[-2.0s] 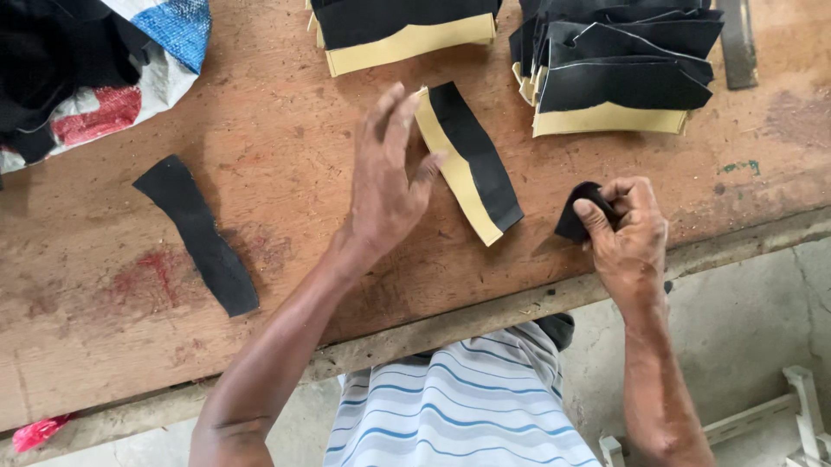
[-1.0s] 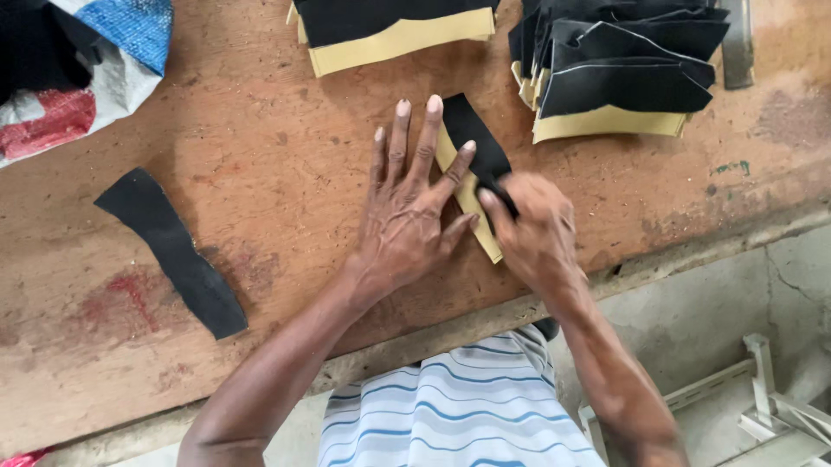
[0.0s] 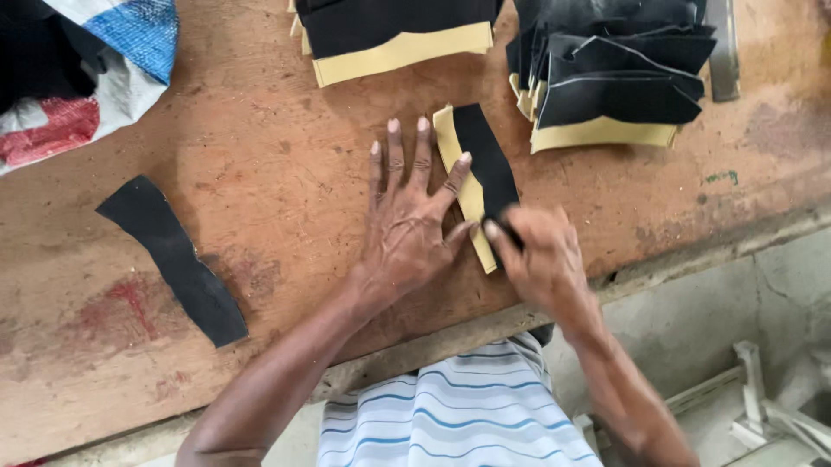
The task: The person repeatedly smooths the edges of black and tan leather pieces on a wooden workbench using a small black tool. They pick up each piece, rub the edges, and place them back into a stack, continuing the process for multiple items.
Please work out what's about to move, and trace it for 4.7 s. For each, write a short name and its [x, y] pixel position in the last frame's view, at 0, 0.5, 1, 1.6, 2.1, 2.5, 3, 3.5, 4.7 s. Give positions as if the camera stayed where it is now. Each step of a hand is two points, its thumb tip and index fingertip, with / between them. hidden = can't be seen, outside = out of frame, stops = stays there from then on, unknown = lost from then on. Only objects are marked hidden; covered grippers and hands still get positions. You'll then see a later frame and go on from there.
small black rubbing tool: [504, 231] [498, 194] [509, 234] [525, 187] [558, 266] [502, 288] [473, 188] [506, 228] [463, 164]
black and tan leather piece: [480, 182] [475, 179] [479, 184] [478, 186] [480, 188] [478, 189] [471, 222] [478, 219] [463, 221]
left hand: [477, 228]/[468, 161] [480, 225]/[472, 156] [478, 224]/[454, 143] [468, 224]/[452, 148] [455, 199]/[457, 150] [453, 200]/[455, 152] [464, 239]/[440, 165] [466, 234]/[442, 161] [461, 234]/[432, 157]
right hand: [487, 207]/[501, 215] [492, 209]/[503, 213] [491, 222]/[502, 224] [510, 186]/[525, 204] [528, 258]/[544, 266] [491, 285]/[510, 290] [466, 198]/[487, 212] [476, 204]/[497, 210] [456, 173]/[476, 191]

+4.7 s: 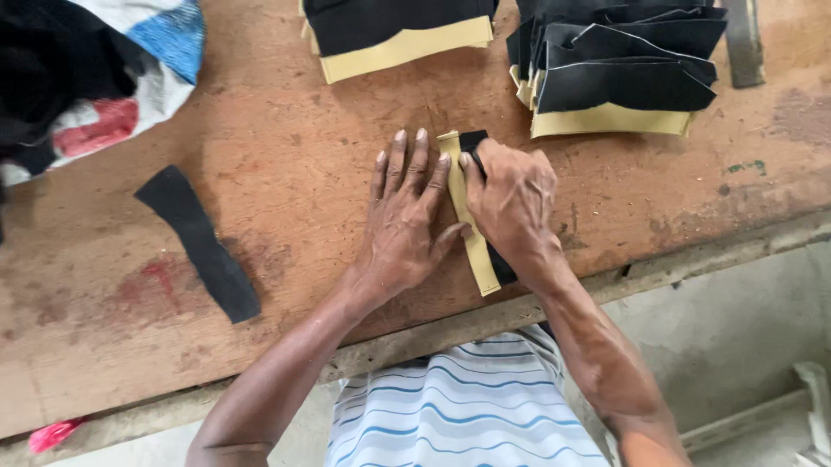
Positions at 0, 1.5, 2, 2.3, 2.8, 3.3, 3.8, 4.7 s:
small black rubbing tool: [475, 160] [581, 233] [581, 233] [581, 233] [581, 233] [581, 233] [589, 227] [512, 242]
black and tan leather piece: [473, 214] [406, 18] [392, 22] [402, 31] stops
black and tan leather piece: [619, 101] [619, 101] [619, 101] [619, 101] [622, 98] [566, 199] [461, 174] [462, 177]
left hand: [472, 228]/[444, 153] [368, 80]/[390, 13] [347, 48]/outside [523, 95]/[534, 68] [546, 100]/[577, 72] [545, 136]/[557, 140] [439, 218]/[403, 197] [479, 242]/[449, 161]
right hand: [468, 169]/[488, 187] [542, 143]/[553, 103] [606, 155]/[624, 121] [636, 149]/[670, 105] [692, 119]/[693, 98] [712, 94]/[648, 98] [578, 229]/[599, 212] [488, 227]/[505, 227]

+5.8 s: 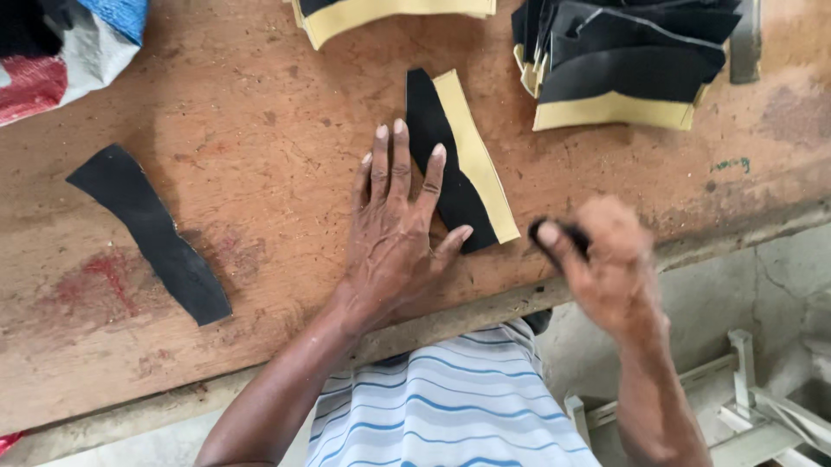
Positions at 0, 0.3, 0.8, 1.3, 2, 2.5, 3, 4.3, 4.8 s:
small black rubbing tool: [558, 239] [496, 216] [491, 232] [490, 228] [471, 171] [500, 276] [556, 190] [577, 174] [577, 174]
black and tan leather piece: [460, 162] [457, 159] [463, 212] [462, 213] [457, 215] [481, 219] [412, 8] outside outside
black and tan leather piece: [619, 90] [619, 90] [619, 90] [619, 90] [619, 90] [619, 90] [619, 90] [653, 204] [473, 158]
left hand: [467, 233]/[438, 146] [465, 226]/[413, 129] [471, 284]/[439, 188] [473, 284]/[441, 187] [471, 279]/[434, 179] [473, 242]/[455, 181] [366, 25]/outside [706, 49]/[633, 96] [435, 149]/[426, 114]
right hand: [537, 240]/[559, 247] [479, 205]/[495, 203] [472, 234]/[497, 240] [470, 211]/[483, 214] [460, 164]/[471, 177] [478, 270]/[488, 261] [528, 189]/[549, 183] [713, 198]/[704, 178] [586, 168]/[615, 121]

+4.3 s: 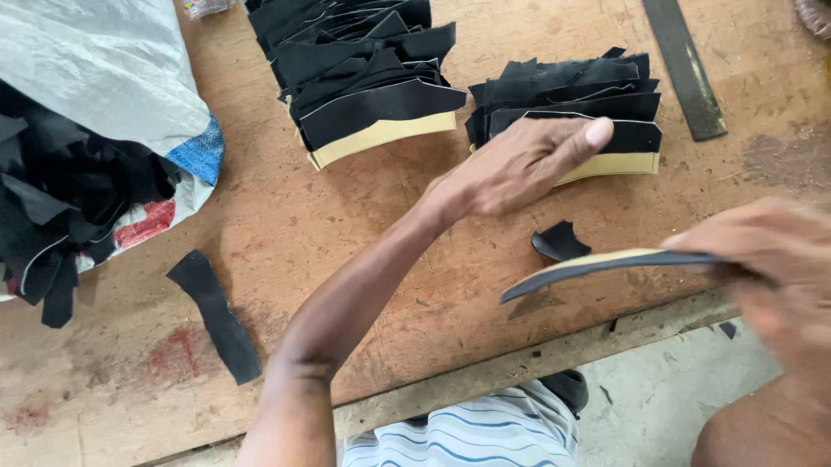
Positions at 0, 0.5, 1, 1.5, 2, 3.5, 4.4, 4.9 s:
small black rubbing tool: [561, 241] [561, 241] [525, 289] [472, 279] [553, 306] [495, 315] [492, 311] [494, 307]
black and tan leather piece: [617, 263] [450, 240] [446, 249] [436, 251] [440, 251] [434, 255] stops
left hand: [612, 134]/[589, 171] [428, 233]/[416, 207] [458, 308]/[435, 230] [467, 304]/[436, 225] [458, 289]/[427, 225] [453, 298]/[423, 233] stops
right hand: [700, 253]/[681, 234] [576, 236]/[590, 192] [523, 283]/[527, 272] [466, 276]/[486, 282] [536, 306]/[554, 298] [481, 296]/[499, 304] [480, 300]/[500, 306] [488, 303]/[510, 311]

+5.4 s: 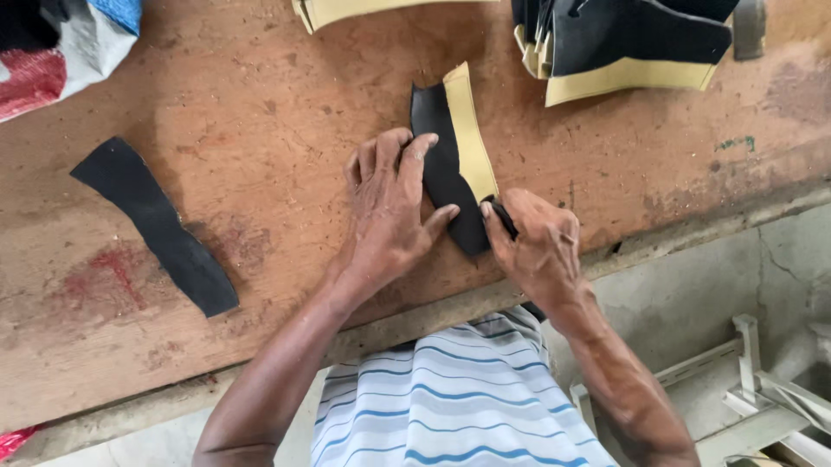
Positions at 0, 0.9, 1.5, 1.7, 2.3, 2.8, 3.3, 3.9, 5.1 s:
small black rubbing tool: [500, 215] [507, 177] [473, 176] [479, 184] [485, 186] [458, 105] [523, 210] [559, 172] [563, 172]
black and tan leather piece: [456, 162] [458, 160] [453, 180] [456, 180] [458, 181] [460, 186] [460, 164] outside outside
black and tan leather piece: [634, 52] [634, 52] [634, 52] [634, 52] [634, 52] [634, 52] [634, 52] [634, 52] [584, 51]
left hand: [450, 212]/[429, 132] [447, 211]/[425, 120] [451, 213]/[426, 143] [453, 216]/[430, 145] [456, 216]/[430, 144] [455, 216]/[430, 145] [433, 164]/[441, 135] outside [547, 47]/[548, 21]
right hand: [490, 214]/[508, 222] [492, 185]/[514, 199] [458, 172]/[478, 180] [476, 194]/[492, 202] [459, 153]/[474, 160] [451, 109]/[467, 123] [499, 212]/[503, 209] [540, 164]/[551, 165] [540, 163]/[549, 160]

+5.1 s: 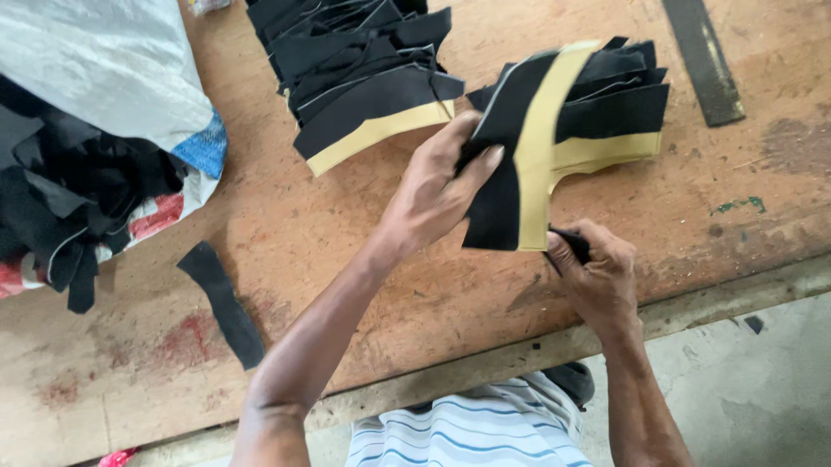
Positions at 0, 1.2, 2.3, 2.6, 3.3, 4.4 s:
small black rubbing tool: [569, 246] [507, 273] [492, 258] [456, 212] [531, 276] [548, 245]
black and tan leather piece: [525, 153] [454, 225] [465, 261] [467, 264] [469, 262] [399, 92]
left hand: [500, 152]/[502, 132] [472, 281]/[420, 203] [474, 305]/[436, 235] [475, 305]/[438, 235] [466, 306]/[405, 229] [418, 109]/[411, 34]
right hand: [542, 239]/[555, 236] [479, 256]/[495, 255] [463, 243]/[481, 242] [444, 214]/[461, 214] [508, 272]/[530, 277] [529, 240]/[542, 242]

